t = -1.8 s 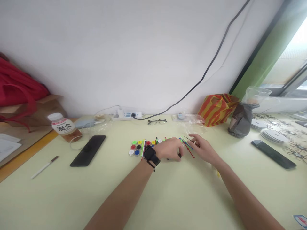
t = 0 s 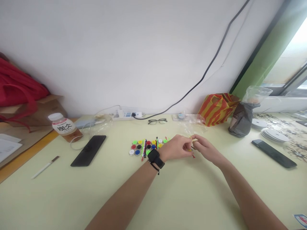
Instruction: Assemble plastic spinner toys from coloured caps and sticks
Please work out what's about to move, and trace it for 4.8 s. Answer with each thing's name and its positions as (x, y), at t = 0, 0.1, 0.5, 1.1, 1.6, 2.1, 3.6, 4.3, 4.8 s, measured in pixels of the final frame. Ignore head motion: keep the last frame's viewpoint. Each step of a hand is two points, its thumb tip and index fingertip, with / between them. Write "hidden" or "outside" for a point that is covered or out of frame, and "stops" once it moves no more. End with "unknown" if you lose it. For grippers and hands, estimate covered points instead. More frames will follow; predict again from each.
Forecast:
black arrow stick: hidden hidden (191, 147) (188, 150) (186, 152) (184, 152) hidden hidden hidden
bunch of coloured arrow sticks: hidden hidden (191, 150) (189, 152) (186, 155) (185, 156) (183, 157) stops
left hand: (193, 155)/(189, 154) (192, 160)/(189, 157) (186, 158)/(188, 155) (186, 152)/(186, 147) (179, 144)/(179, 137) (142, 130)/(143, 125) (123, 145)/(126, 140) (120, 143)/(124, 134) (128, 144)/(129, 143)
right hand: (193, 144)/(190, 144) (195, 142)/(192, 139) (190, 142)/(188, 140) (187, 149)/(183, 148) (186, 149)/(183, 146) (183, 148)/(181, 146) (179, 146)/(175, 145) (177, 148)/(171, 142) (178, 147)/(173, 143)

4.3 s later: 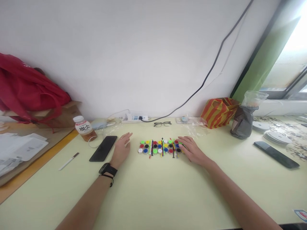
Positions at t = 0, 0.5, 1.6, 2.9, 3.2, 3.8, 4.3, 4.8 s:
yellow spinner cap: (184, 151) (184, 151) (184, 151) (184, 152) (186, 150) (165, 168) stops
yellow arrow stick: hidden hidden (190, 154) (190, 154) (190, 154) (190, 154) (189, 151) (196, 145)
left hand: (130, 142)/(133, 134) (137, 143)/(137, 142) (132, 137)/(125, 148) (145, 148)/(148, 147) (160, 160)/(163, 160) (167, 176)/(166, 167) (167, 171)/(168, 169) (167, 173)/(166, 168)
right hand: (181, 147)/(176, 141) (182, 146)/(177, 142) (195, 134)/(201, 145) (186, 152)/(185, 153) (187, 151)/(188, 152) (169, 171)/(168, 172) (192, 150)/(191, 150) (195, 142)/(196, 144)

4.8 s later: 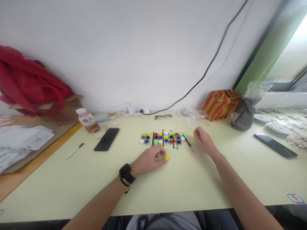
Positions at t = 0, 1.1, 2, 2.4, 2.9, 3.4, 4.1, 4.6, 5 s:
yellow arrow stick: (195, 135) (165, 150) (165, 155) stops
left hand: (166, 161)/(165, 157) (164, 152)/(166, 152) (163, 153)/(167, 155) (161, 160)/(166, 162) (164, 154)/(166, 151) (162, 148)/(164, 148) (160, 147)/(161, 149) stops
right hand: (194, 133)/(195, 135) (168, 154)/(166, 154) (171, 157)/(171, 157) (171, 157)/(172, 158) (171, 154)/(170, 156) (182, 165)/(192, 177) (188, 139)/(188, 141) (188, 140)/(186, 141) (190, 137)/(190, 138)

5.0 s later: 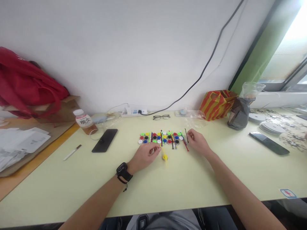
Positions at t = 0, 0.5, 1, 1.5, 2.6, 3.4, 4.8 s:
yellow spinner cap: (165, 157) (166, 158) (167, 160) (167, 161) (196, 143) stops
yellow arrow stick: (165, 156) (165, 157) (168, 160) hidden (196, 141) stops
black spinner cap: (177, 142) (177, 142) (177, 141) (164, 153) (163, 155) stops
black arrow stick: (187, 135) (185, 134) hidden hidden (198, 134) (162, 150) (164, 156)
left hand: (160, 149)/(161, 151) (164, 157)/(164, 157) (166, 158)/(167, 157) (165, 156)/(166, 152) (164, 158)/(165, 156) (160, 151)/(162, 152) (158, 161)/(162, 162)
right hand: (188, 137)/(188, 137) (188, 137)/(184, 136) (180, 142)/(178, 143) (166, 155)/(164, 158) (195, 137)/(196, 138) (166, 151)/(164, 151) (166, 156)/(169, 158)

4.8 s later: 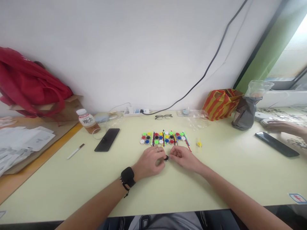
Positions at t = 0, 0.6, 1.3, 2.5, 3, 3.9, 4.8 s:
black arrow stick: (166, 157) (165, 157) (165, 157) (165, 157) (166, 157) hidden (194, 135)
white spinner cap: (183, 138) (183, 138) (183, 138) (183, 138) (184, 138) (165, 153) (165, 159)
left hand: (160, 162)/(164, 162) (155, 146)/(157, 144) (155, 149)/(157, 149) (155, 150)/(157, 150) (162, 157)/(163, 156) (165, 156)/(168, 152) (166, 161)/(167, 160)
right hand: (168, 157)/(172, 158) (178, 146)/(189, 164) (192, 136)/(190, 138) (191, 135)/(188, 131) (185, 138)/(186, 140) (168, 158)/(169, 156) (194, 138)/(196, 140)

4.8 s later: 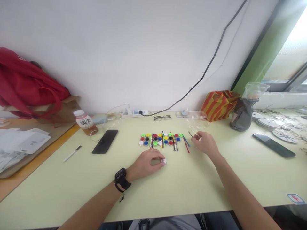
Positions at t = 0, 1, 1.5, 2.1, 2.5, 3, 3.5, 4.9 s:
white arrow stick: hidden (167, 149) (164, 158) (163, 160) (168, 160) stops
left hand: (165, 163)/(166, 162) (163, 156)/(161, 151) (161, 158)/(159, 161) (160, 163)/(163, 159) (164, 169)/(168, 165) (163, 162)/(165, 149) (159, 153)/(160, 147) (158, 151)/(161, 152)
right hand: (194, 139)/(195, 141) (171, 151)/(170, 153) (170, 157)/(168, 155) (171, 160)/(169, 157) (172, 161)/(170, 160) (172, 158)/(170, 155) (190, 135)/(198, 146) (191, 140)/(191, 143)

